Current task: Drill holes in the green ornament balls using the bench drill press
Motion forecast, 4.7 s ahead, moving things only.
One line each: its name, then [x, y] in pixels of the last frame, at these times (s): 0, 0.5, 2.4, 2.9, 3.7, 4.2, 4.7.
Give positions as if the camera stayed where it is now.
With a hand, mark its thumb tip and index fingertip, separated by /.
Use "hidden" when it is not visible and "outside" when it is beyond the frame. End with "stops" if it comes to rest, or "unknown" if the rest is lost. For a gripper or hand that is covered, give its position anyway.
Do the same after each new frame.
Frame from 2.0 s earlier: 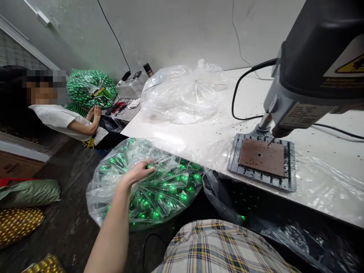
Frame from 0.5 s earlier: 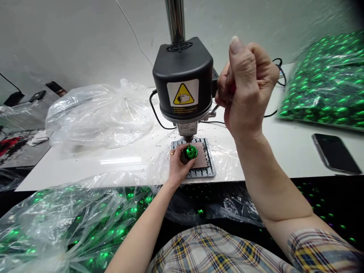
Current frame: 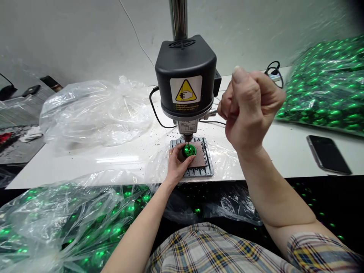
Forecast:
green ornament ball: hidden hidden hidden [74, 227] [166, 151] [177, 148] [187, 149]
drill press lever with red knob: [222, 111] hidden hidden hidden [221, 99] stops
left hand: [194, 156]/[187, 145] [194, 156]/[187, 145] [76, 233]/[80, 228] [86, 223]/[87, 215] [160, 147]/[162, 141] [175, 147]/[174, 143] [190, 153]/[180, 141]

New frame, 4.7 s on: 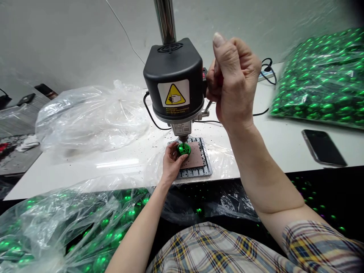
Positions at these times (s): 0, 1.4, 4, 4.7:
green ornament ball: hidden hidden [136, 183] [176, 153]
drill press lever with red knob: [212, 100] [211, 119] hidden [213, 102]
left hand: [187, 154]/[177, 143] [191, 159]/[185, 145] [123, 177]/[144, 173] [180, 154]/[175, 145]
right hand: [215, 36]/[227, 73] [220, 121]/[229, 141] unknown

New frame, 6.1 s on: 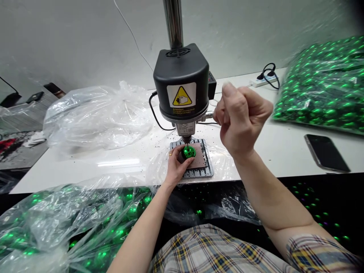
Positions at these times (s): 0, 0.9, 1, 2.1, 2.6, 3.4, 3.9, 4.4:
green ornament ball: hidden hidden hidden hidden hidden [177, 156] [184, 154] [172, 161]
drill press lever with red knob: [216, 115] [214, 125] [213, 125] hidden hidden [214, 107] [218, 105] [215, 107]
right hand: [225, 90]/[231, 122] [215, 141]/[231, 152] [213, 144]/[229, 155] unknown

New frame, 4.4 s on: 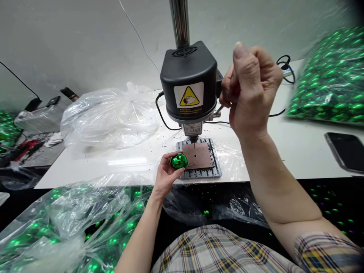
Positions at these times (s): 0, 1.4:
green ornament ball: [179, 161] [172, 168]
left hand: [185, 169]/[177, 155] [171, 175]/[166, 159]

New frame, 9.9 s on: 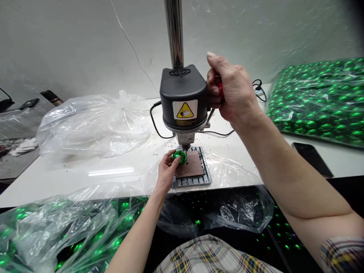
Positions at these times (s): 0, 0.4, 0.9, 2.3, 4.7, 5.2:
green ornament ball: [180, 156] [185, 159] [188, 161] [187, 161] hidden hidden
drill press lever with red knob: [216, 102] [215, 105] [214, 107] [213, 115] hidden hidden
left hand: [180, 157]/[176, 151] [188, 159]/[183, 152] [193, 164]/[187, 155] [193, 164]/[184, 155] unknown

